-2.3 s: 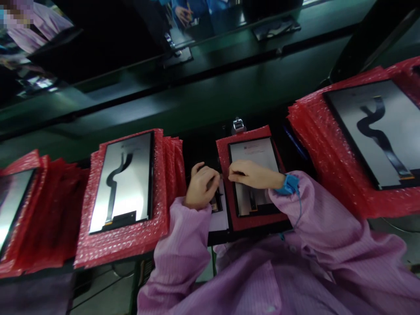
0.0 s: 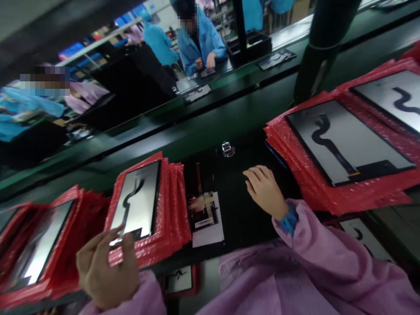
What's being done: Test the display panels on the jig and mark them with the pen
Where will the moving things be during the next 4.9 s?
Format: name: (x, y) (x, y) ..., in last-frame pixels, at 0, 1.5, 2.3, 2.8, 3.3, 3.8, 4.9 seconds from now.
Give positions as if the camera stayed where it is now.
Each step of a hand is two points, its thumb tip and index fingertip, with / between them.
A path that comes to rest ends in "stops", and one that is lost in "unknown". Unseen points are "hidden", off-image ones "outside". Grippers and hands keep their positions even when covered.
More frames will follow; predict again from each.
display panel with black flex cable: (343, 142) hidden (261, 180) (257, 188) (247, 183) (244, 180) (244, 180)
red bubble-wrap sleeve: (345, 151) hidden (258, 185) (256, 195) (247, 189) (243, 184) (243, 184)
orange test jig ribbon cable: (198, 178) (198, 178) (198, 178) (198, 178) (198, 178) (198, 178) (211, 180)

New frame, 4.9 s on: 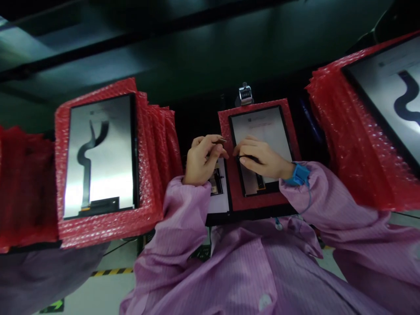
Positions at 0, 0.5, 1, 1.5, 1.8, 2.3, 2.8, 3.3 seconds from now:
orange test jig ribbon cable: (221, 143) (233, 160) (232, 157) (232, 157) (232, 157) (230, 158) (229, 156) (210, 156)
left hand: (221, 144)/(227, 143) (230, 159)/(228, 166) (230, 159)/(229, 166) (231, 160)/(227, 167) (234, 160)/(229, 165) (231, 158)/(227, 163) (227, 153)/(227, 157) (215, 192)/(218, 177)
right hand: (240, 158)/(242, 164) (239, 160)/(243, 165) (237, 160)/(242, 165) (237, 161)/(241, 167) (237, 162)/(241, 167) (236, 161)/(237, 165) (236, 160)/(235, 159) (287, 170)/(284, 163)

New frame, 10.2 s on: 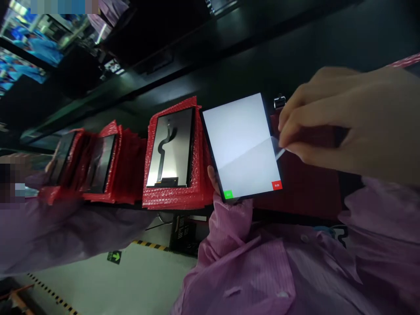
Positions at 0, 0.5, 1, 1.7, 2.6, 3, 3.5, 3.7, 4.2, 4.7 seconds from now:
display panel with black flex cable: hidden (244, 149) (258, 153) (287, 161) (305, 164) (292, 157) (290, 162) stops
clear protective film: (249, 162) (303, 158) hidden hidden hidden hidden hidden hidden hidden hidden
orange test jig ribbon cable: hidden hidden hidden (246, 156) (246, 156) (246, 156) (246, 156) (254, 165) (254, 164) (240, 155)
right hand: (293, 141)/(289, 147) (304, 95)/(310, 101) (272, 89)/(265, 84) (296, 101)/(297, 104) (332, 115)/(330, 78) (313, 122)/(309, 105) (256, 159)/(257, 160) (253, 165)/(252, 168) (255, 166)/(256, 169) (255, 165)/(257, 169)

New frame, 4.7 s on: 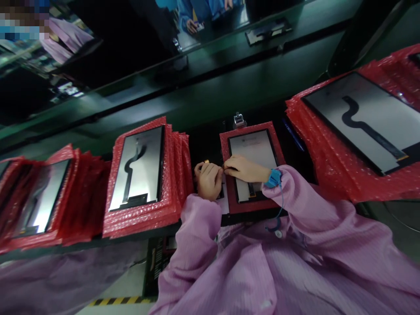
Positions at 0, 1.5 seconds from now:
display panel with black flex cable: (254, 164) (220, 170)
red bubble-wrap sleeve: (253, 169) (219, 181)
left hand: (219, 168)/(221, 174) (191, 194)/(187, 187)
right hand: (225, 171)/(227, 175) (266, 114)/(260, 116)

